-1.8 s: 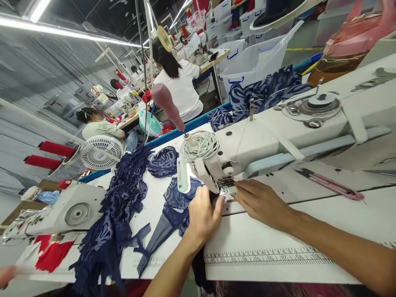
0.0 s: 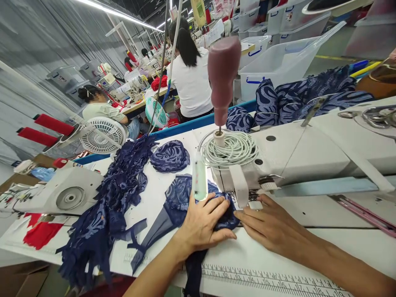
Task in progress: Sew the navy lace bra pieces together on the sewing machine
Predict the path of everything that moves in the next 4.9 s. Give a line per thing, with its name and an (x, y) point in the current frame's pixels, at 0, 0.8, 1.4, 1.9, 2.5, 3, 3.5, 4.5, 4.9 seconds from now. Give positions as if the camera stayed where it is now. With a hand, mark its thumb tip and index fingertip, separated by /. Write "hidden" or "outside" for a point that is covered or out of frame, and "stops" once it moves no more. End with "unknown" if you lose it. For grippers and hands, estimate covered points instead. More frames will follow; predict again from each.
navy lace bra with mesh wings: (186, 206) (184, 199) (183, 196) (183, 195) (186, 218) (191, 240) (215, 282) outside outside
left hand: (236, 237)/(229, 203) (228, 221)/(226, 200) (223, 210)/(223, 200) (219, 211)/(220, 196) (219, 241)/(217, 244) (198, 207)/(199, 212) (208, 258)/(210, 241) (235, 271)/(234, 254) (236, 276)/(235, 267)

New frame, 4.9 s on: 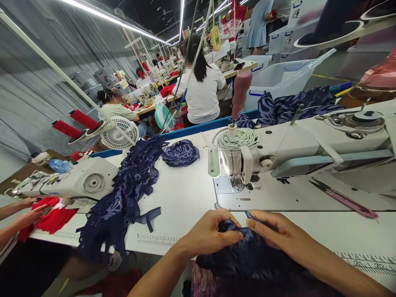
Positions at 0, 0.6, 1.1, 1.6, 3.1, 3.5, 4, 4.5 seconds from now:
navy lace bra with mesh wings: (244, 256) (234, 262) (235, 263) (253, 265) (238, 260) (239, 263) (234, 261) (230, 259)
left hand: (243, 237)/(242, 232) (235, 235)/(229, 242) (220, 232)/(220, 234) (235, 250)/(235, 237) (227, 222)/(225, 225) (225, 225)/(224, 223) unknown
right hand: (243, 220)/(251, 230) (247, 221)/(230, 214) (251, 228)/(235, 227) (244, 225)/(238, 225) (236, 225)/(234, 230) (239, 225)/(242, 233) unknown

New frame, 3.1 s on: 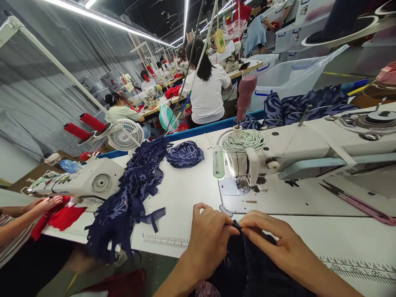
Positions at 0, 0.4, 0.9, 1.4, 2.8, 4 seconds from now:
navy lace bra with mesh wings: (244, 264) (246, 267) (240, 265) (236, 263) (253, 269) (228, 240)
right hand: (242, 228)/(240, 233) (245, 228)/(249, 236) unknown

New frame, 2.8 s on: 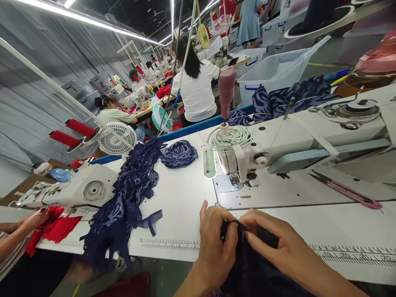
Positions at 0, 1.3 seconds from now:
navy lace bra with mesh wings: (247, 266) (222, 238)
left hand: (226, 221)/(233, 223) (206, 206)/(211, 206)
right hand: (247, 227)/(245, 233) (288, 213)/(276, 196)

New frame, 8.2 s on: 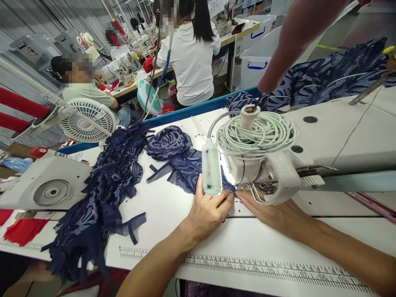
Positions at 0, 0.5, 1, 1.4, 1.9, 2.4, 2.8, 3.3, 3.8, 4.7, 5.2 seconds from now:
navy lace bra with mesh wings: (192, 170) (192, 171) (192, 171) (190, 169) (189, 168) (188, 170) (186, 170) (187, 169) (186, 171) (185, 183) outside
left hand: (223, 199)/(234, 198) (223, 200)/(235, 198) (225, 199)/(236, 197) (222, 194)/(234, 195) (225, 190)/(234, 190) (226, 192)/(232, 192) (216, 191)/(226, 192) (219, 192)/(231, 190) (214, 190)/(226, 190) (202, 206)/(210, 205) (218, 255)/(210, 252)
right hand: (249, 196)/(239, 194) (250, 196)/(241, 197) (265, 191)/(262, 196) (260, 191)/(257, 192) (261, 195)/(257, 193) (264, 196)/(258, 193) (266, 195)/(256, 192) (273, 190)/(256, 190) (263, 190)/(261, 199) (253, 201)/(248, 206) (254, 258)/(232, 234)

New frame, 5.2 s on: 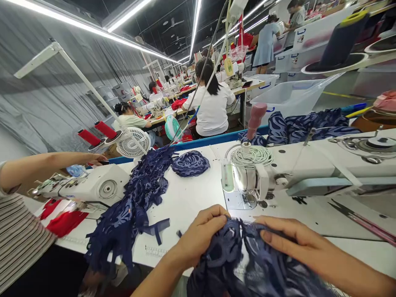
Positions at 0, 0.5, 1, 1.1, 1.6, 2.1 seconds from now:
navy lace bra with mesh wings: (247, 257) (274, 281) (271, 283) (270, 282) (236, 258) (232, 261)
left hand: (233, 215)/(228, 226) (262, 241)/(252, 240) (261, 250)/(251, 245) (262, 250)/(252, 245) (223, 217)/(224, 218) (221, 236)/(232, 235)
right hand: (257, 231)/(244, 227) (259, 242)/(254, 240) (266, 243)/(257, 241) (261, 239)/(256, 241) (255, 243)/(243, 227) (246, 238)/(241, 241)

